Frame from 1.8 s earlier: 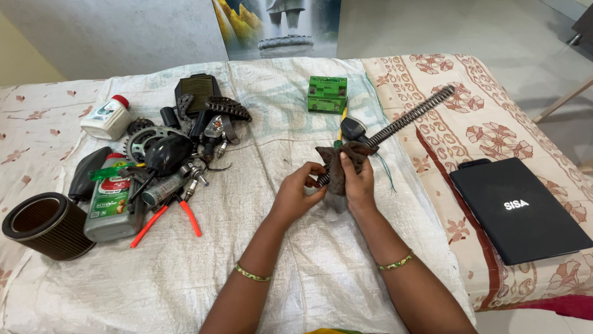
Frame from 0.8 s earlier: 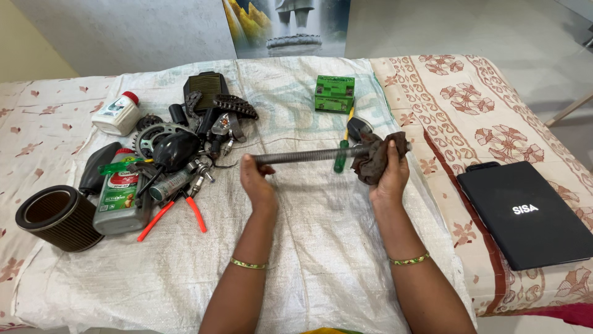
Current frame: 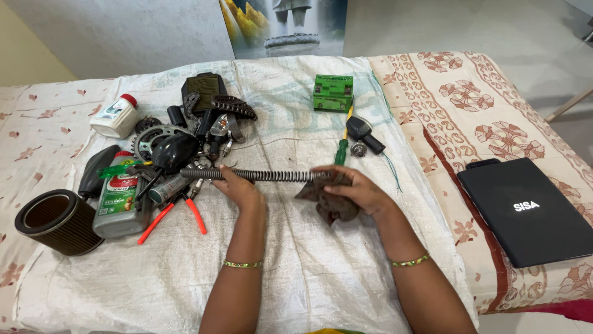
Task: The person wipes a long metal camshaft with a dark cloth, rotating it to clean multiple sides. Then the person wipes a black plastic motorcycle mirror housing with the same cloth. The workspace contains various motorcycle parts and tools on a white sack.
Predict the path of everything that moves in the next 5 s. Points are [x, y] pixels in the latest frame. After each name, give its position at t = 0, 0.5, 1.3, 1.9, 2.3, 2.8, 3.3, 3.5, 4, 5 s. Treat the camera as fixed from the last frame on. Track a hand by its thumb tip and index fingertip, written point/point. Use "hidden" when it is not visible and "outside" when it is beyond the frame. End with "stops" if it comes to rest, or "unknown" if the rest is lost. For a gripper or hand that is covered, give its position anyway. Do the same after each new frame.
long metal coil spring: [264, 175] [263, 172] [292, 165] [309, 173] [310, 173] [310, 176] [281, 170] [282, 170] [285, 175] [313, 177]
dark brown cloth: [331, 196] [301, 202] [361, 159] [315, 177] [341, 173] [306, 185] [343, 169] [359, 167] [366, 167] [317, 180]
left hand: [220, 166]/[217, 166] [248, 157]/[246, 154] [260, 155]/[272, 156] [284, 160]/[293, 155] [282, 161]/[292, 156] [284, 166]/[290, 160] [247, 164]/[253, 155] [245, 163]/[253, 156] [253, 162]/[261, 155] [286, 170]/[296, 172]
right hand: [328, 190]/[317, 169] [294, 207]/[293, 182] [359, 164]/[369, 142] [313, 185]/[313, 163] [341, 174]/[345, 165] [313, 199]/[306, 168] [340, 183]/[346, 161] [356, 167]/[356, 151] [375, 154]/[364, 148] [313, 172]/[318, 167]

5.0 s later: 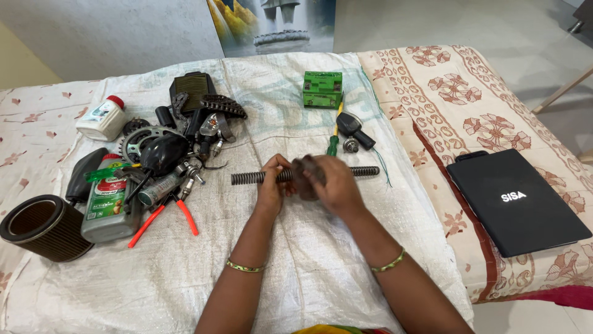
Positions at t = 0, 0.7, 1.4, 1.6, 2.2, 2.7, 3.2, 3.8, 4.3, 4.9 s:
long metal coil spring: [305, 174] [306, 176] [299, 168] [292, 163] [280, 162] [278, 158] [265, 182] [281, 184] [357, 133] [357, 163]
dark brown cloth: [309, 177] [331, 169] [335, 173] [328, 174] [328, 169] [349, 156] [331, 184] [304, 205] [337, 170] [371, 160]
left hand: [278, 169]/[287, 171] [288, 167]/[299, 173] [277, 155]/[280, 163] [270, 152]/[270, 150] [251, 151]/[254, 149] [246, 151]/[247, 150] [214, 169]/[223, 164] [257, 154]/[264, 143] [327, 184]/[315, 167] [320, 192]/[319, 182]
right hand: [305, 170]/[309, 165] [331, 157]/[357, 152] [329, 186]/[336, 170] [320, 186]/[325, 165] [322, 182]/[328, 159] [334, 169]/[346, 147] [319, 179]/[314, 173] [295, 222]/[286, 202] [325, 166]/[334, 147] [372, 144]/[370, 141]

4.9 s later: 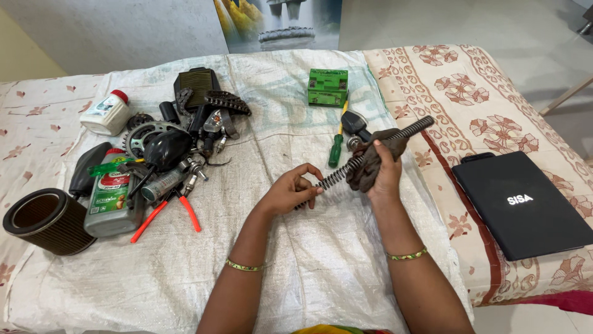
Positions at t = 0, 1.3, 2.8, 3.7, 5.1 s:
long metal coil spring: [360, 161] [332, 170] [285, 159] [281, 155] [288, 165]
dark brown cloth: [374, 160] [325, 169] [337, 162] [365, 162] [328, 192]
left hand: [323, 190]/[322, 181] [310, 176]/[306, 169] [268, 149]/[264, 147] [271, 149]/[268, 148] [278, 152]/[275, 145]
right hand: [376, 143]/[374, 140] [306, 180]/[316, 155] [336, 164]/[340, 148] [382, 140]/[360, 144] [318, 194]/[312, 175]

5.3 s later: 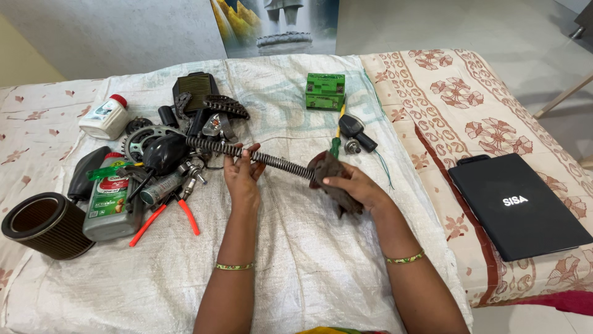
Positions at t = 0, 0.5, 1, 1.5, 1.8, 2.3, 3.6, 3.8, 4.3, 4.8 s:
long metal coil spring: [265, 159] [288, 164] [297, 169] [358, 135] [370, 151] [343, 159] [298, 169] [314, 171] [317, 173] [290, 170]
dark brown cloth: [335, 183] [356, 174] [319, 194] [342, 170] [357, 166] [399, 159] [346, 158] [296, 166] [306, 178] [323, 178]
left hand: [247, 150]/[242, 145] [267, 153]/[265, 151] [289, 157]/[283, 148] [328, 196]/[318, 183] [328, 192]/[323, 180] [281, 165]/[282, 158] [230, 153]/[232, 144] [243, 151]/[249, 145] [249, 151]/[254, 146] [220, 155]/[222, 151]
right hand: [325, 182]/[320, 167] [363, 141]/[347, 155] [309, 198]/[304, 187] [331, 165]/[333, 155] [349, 155]/[356, 148] [405, 142]/[413, 140] [351, 142]/[358, 128] [282, 171]/[302, 140] [278, 174]/[285, 155] [315, 188]/[317, 173]

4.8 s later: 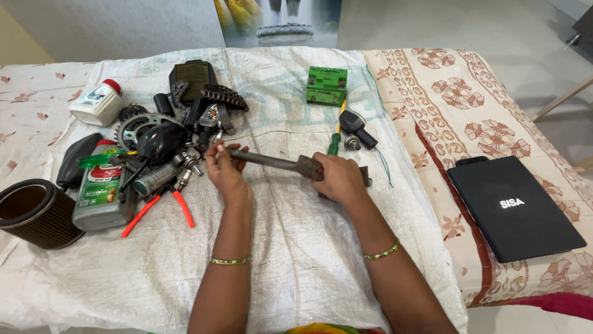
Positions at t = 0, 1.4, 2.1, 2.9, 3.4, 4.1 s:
long metal coil spring: [291, 165] [250, 149] [339, 151] [344, 149] [333, 155] [294, 157]
dark brown cloth: [324, 173] [301, 184] [335, 168] [339, 167] [373, 155] [350, 162]
left hand: [219, 147]/[222, 143] [261, 150]/[269, 146] [323, 181]/[315, 164] [314, 181]/[310, 166] [289, 165]/[278, 156] [270, 145]/[283, 152]
right hand: [315, 184]/[318, 168] [295, 168]/[294, 163] [332, 147]/[339, 139] [337, 143]/[339, 137] [394, 136]/[403, 138] [362, 134]/[361, 138]

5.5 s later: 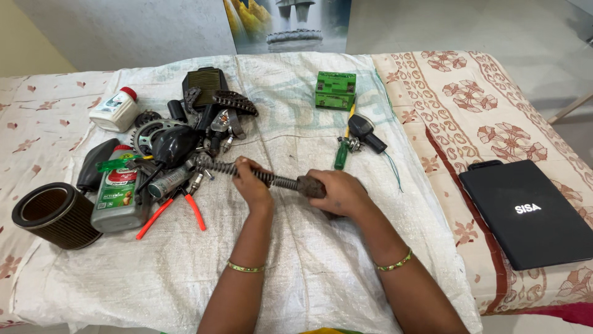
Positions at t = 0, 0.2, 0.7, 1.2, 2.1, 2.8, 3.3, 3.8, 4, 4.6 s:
long metal coil spring: [271, 178] [285, 179] [257, 174] [285, 166] [290, 177] [285, 176] [247, 172] [266, 180] [264, 175] [361, 133]
dark brown cloth: [317, 190] [314, 184] [334, 173] [357, 159] [315, 181] [311, 181] [364, 150] [308, 184] [304, 199] [341, 166]
left hand: [244, 160]/[253, 165] [263, 159]/[272, 169] [219, 163]/[230, 169] [266, 159]/[277, 163] [269, 162]/[278, 171] [265, 163]/[273, 172] [210, 166]/[221, 172] [245, 161]/[258, 173] [245, 154]/[261, 163] [330, 181]/[322, 171]
right hand: [311, 203]/[310, 182] [298, 197]/[295, 171] [317, 181]/[318, 166] [348, 158]/[356, 142] [296, 194]/[299, 166] [298, 197]/[293, 168] [360, 148]/[351, 145] [307, 171]/[309, 149] [295, 214]/[293, 180] [350, 148]/[348, 142]

